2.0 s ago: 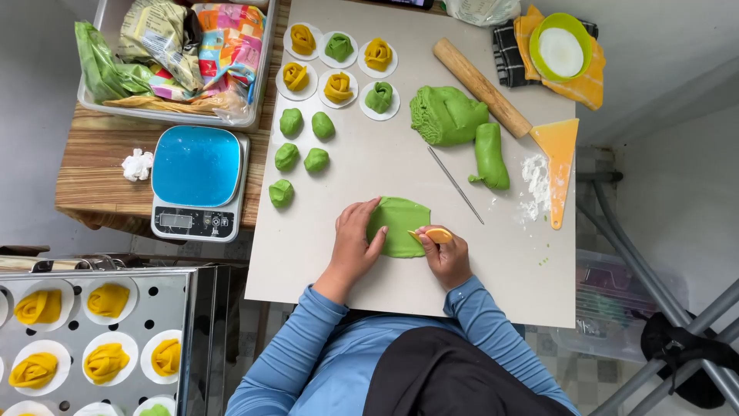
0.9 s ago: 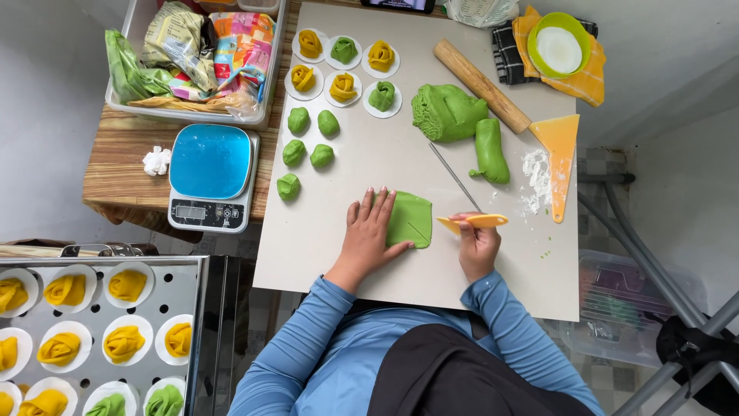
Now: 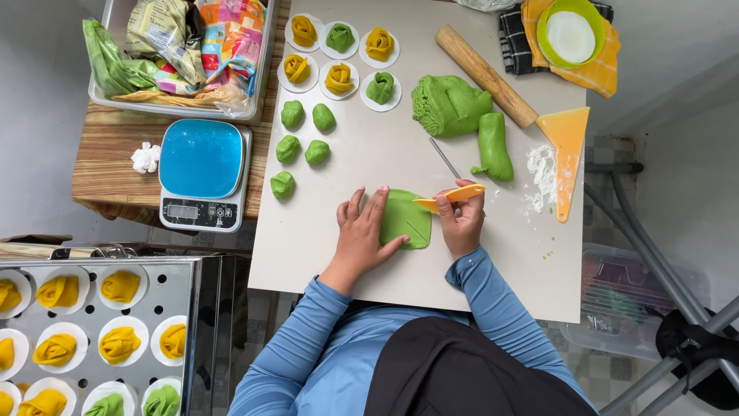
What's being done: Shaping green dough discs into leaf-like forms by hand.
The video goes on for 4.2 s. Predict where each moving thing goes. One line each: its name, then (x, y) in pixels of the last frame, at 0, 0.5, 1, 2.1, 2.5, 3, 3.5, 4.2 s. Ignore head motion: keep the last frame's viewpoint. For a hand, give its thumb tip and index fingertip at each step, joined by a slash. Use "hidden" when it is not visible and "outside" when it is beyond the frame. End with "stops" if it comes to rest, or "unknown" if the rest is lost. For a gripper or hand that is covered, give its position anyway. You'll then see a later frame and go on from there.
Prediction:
small orange plastic scraper: (448, 198) (452, 199) (433, 208) (426, 210) (427, 209) (460, 198) (415, 201) (408, 199)
left hand: (409, 239)/(386, 189) (410, 241)/(387, 191) (403, 234)/(382, 188) (403, 232)/(384, 188) (404, 232)/(384, 188) (403, 233)/(385, 188) (387, 225)/(376, 187) (390, 223)/(379, 185)
right hand: (443, 197)/(457, 184) (449, 196)/(452, 197) (425, 208)/(432, 206) (420, 210)/(426, 207) (415, 211)/(424, 208) (447, 190)/(452, 189) (399, 207)/(397, 182) (395, 206)/(394, 184)

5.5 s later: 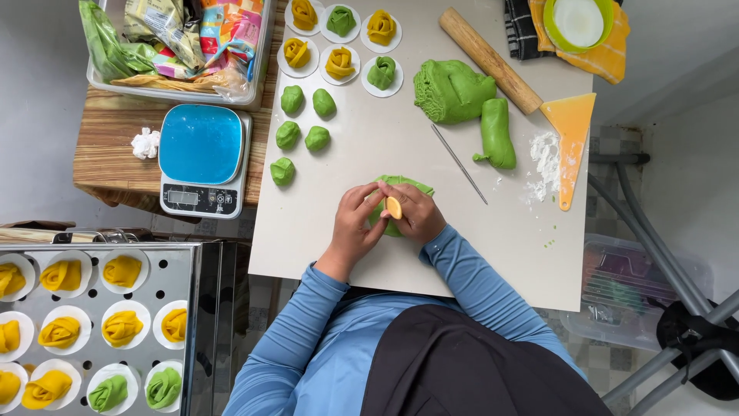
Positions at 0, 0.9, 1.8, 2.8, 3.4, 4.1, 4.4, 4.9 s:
small orange plastic scraper: (391, 208) (376, 181) (390, 191) (391, 194) (371, 193) (354, 209) (367, 210) (374, 214)
left hand: (392, 213)/(387, 189) (390, 190)/(381, 183) (393, 196)/(384, 189) (390, 197)/(387, 191) (377, 198)/(372, 193) (365, 211)/(366, 216) (377, 215)/(376, 229) (385, 216)/(386, 215)
right hand: (376, 214)/(378, 183) (457, 159)/(465, 132) (437, 160)/(448, 137) (432, 162)/(440, 140) (430, 164)/(438, 142) (432, 161)/(437, 141) stops

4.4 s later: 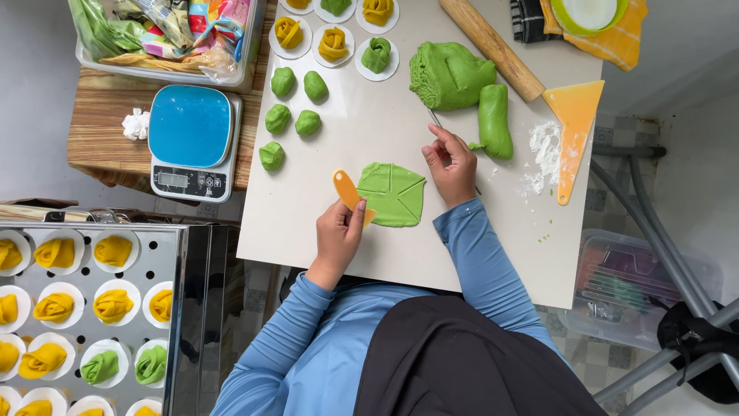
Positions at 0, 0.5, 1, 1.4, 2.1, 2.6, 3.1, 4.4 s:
small orange plastic scraper: (352, 198) (360, 202) (370, 195) (385, 206) (356, 214) (362, 136) (363, 138) (360, 123)
left hand: (362, 203)/(361, 217) (370, 204)/(372, 204) (382, 200)/(379, 202) (388, 208)/(383, 201) (375, 219)/(373, 210) (369, 133)/(360, 153) (371, 173)/(370, 148) (358, 164)/(355, 144)
right hand: (425, 146)/(431, 127) (426, 146)/(431, 126) (427, 145)/(431, 124) (425, 145)/(429, 125) (426, 146)/(427, 130) (420, 145)/(416, 138) (398, 159)/(400, 153) (423, 198)/(423, 191)

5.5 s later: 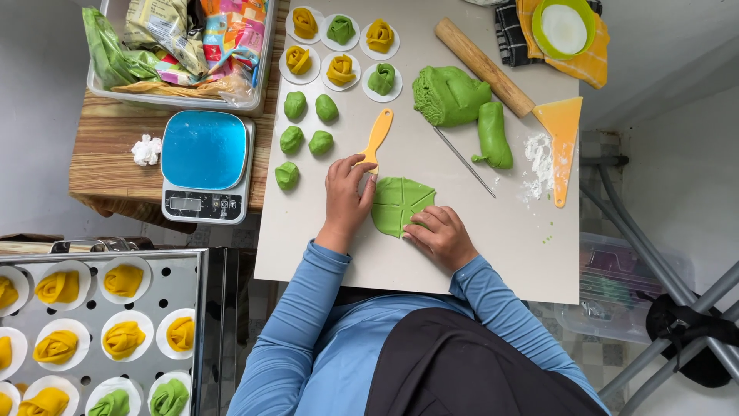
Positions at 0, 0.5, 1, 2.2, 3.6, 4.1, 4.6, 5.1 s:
left hand: (373, 176)/(374, 168) (389, 188)/(388, 176) (409, 226)/(404, 222) (395, 199)/(396, 195) (395, 200)/(400, 198) (396, 204)/(400, 202) (399, 203)/(401, 200) (398, 208)/(405, 198)
right hand: (406, 232)/(408, 228) (406, 226)/(409, 222) (411, 226)/(416, 218) (412, 207)/(413, 201) (412, 208)/(411, 203) stops

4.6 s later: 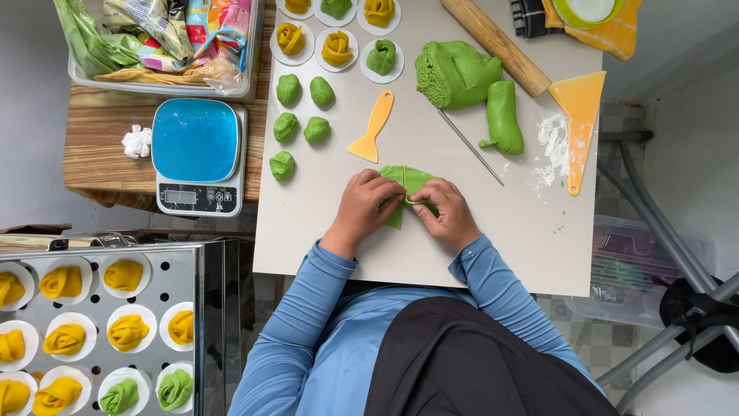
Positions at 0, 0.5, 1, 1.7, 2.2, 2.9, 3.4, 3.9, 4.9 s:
left hand: (400, 195)/(402, 192) (398, 201)/(406, 190) (398, 205)/(409, 194) (405, 206)/(408, 198) (405, 205)/(409, 194) (399, 204)/(408, 191) (406, 209)/(412, 188) (404, 200)/(407, 180) (376, 177)/(383, 166)
right hand: (414, 204)/(413, 200) (415, 204)/(413, 200) (412, 204)/(411, 199) (415, 199)/(415, 195) (412, 197)/(417, 195) (424, 194)/(420, 199) (415, 197)/(420, 195) (428, 185)/(431, 186) (408, 172)/(409, 166)

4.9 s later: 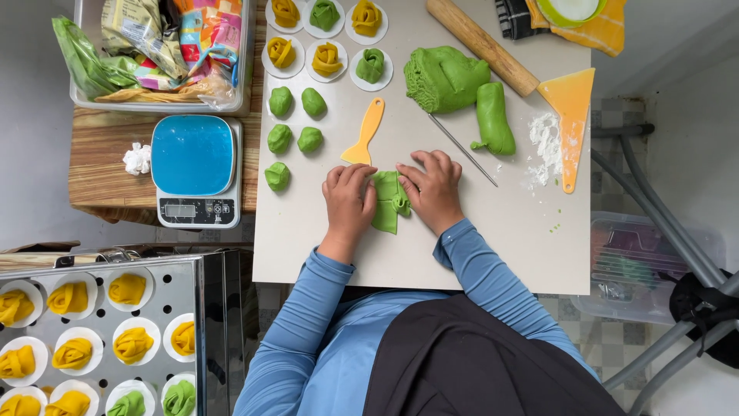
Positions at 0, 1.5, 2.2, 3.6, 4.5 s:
left hand: (368, 182)/(375, 171) (401, 189)/(403, 185) stops
right hand: (400, 176)/(401, 170) (411, 181)/(415, 164) (408, 193)/(414, 174) (405, 196)/(409, 181) (402, 194)/(410, 187)

